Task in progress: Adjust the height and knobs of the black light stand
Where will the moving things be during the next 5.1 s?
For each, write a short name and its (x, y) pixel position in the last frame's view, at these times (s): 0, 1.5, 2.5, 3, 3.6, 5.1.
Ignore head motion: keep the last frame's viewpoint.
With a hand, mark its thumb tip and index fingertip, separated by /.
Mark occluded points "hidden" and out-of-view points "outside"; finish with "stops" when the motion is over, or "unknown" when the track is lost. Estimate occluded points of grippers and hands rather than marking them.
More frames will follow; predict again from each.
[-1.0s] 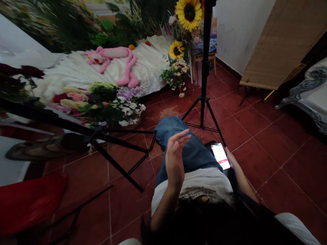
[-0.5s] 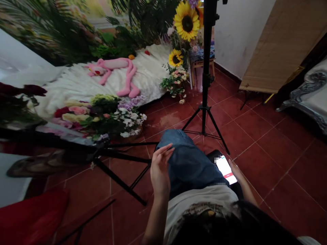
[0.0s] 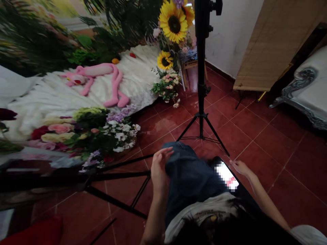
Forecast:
black light stand with panel light: (201, 87) (199, 68) (201, 69) (200, 77) stops
left hand: (162, 153)/(167, 150) (204, 64)/(205, 79) unknown

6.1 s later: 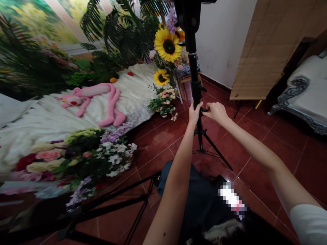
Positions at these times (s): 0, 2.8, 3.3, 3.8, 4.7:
black light stand with panel light: (196, 97) (146, 180) stops
black light stand with round lamp: (43, 226) outside hidden outside hidden
left hand: (202, 101)/(200, 105) outside outside outside outside
right hand: (203, 112)/(206, 111) outside unknown

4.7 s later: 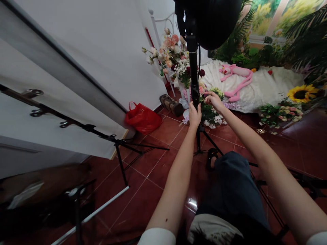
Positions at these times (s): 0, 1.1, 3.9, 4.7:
right hand: (205, 99)/(204, 95) (187, 75)/(191, 77) (200, 100)/(202, 105) (271, 165)/(265, 165)

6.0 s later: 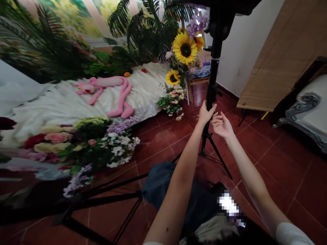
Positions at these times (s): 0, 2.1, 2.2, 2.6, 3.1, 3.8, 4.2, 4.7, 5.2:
black light stand with panel light: (211, 97) (210, 89) (211, 91) stops
right hand: (217, 111)/(215, 116) (209, 62)/(208, 67) (211, 63)/(209, 68) (214, 113)/(220, 115) (217, 110)/(213, 120) (213, 115)/(218, 118) (215, 109)/(217, 124) (216, 110)/(215, 125) (218, 108)/(215, 123)

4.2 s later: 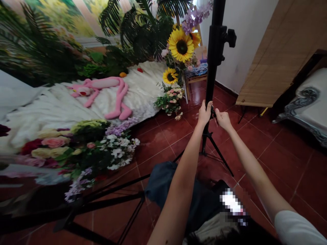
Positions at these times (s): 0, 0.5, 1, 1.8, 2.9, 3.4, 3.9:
black light stand with panel light: (210, 91) (210, 91) (210, 91) (210, 97) (178, 157) stops
left hand: (211, 101)/(212, 103) (214, 103)/(211, 103) (214, 103)/(211, 103) (203, 121)/(200, 117) outside outside outside

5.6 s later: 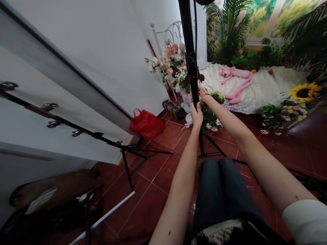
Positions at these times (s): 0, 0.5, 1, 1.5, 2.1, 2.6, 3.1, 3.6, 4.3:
black light stand with round lamp: (195, 95) (195, 95) (195, 95) (195, 97) (194, 97) (195, 102) (195, 97) (196, 104) (195, 103)
left hand: (197, 103)/(198, 104) (198, 102)/(198, 104) (198, 102)/(198, 104) (199, 104)/(198, 106) (199, 104)/(199, 105) (205, 109)/(198, 110) stops

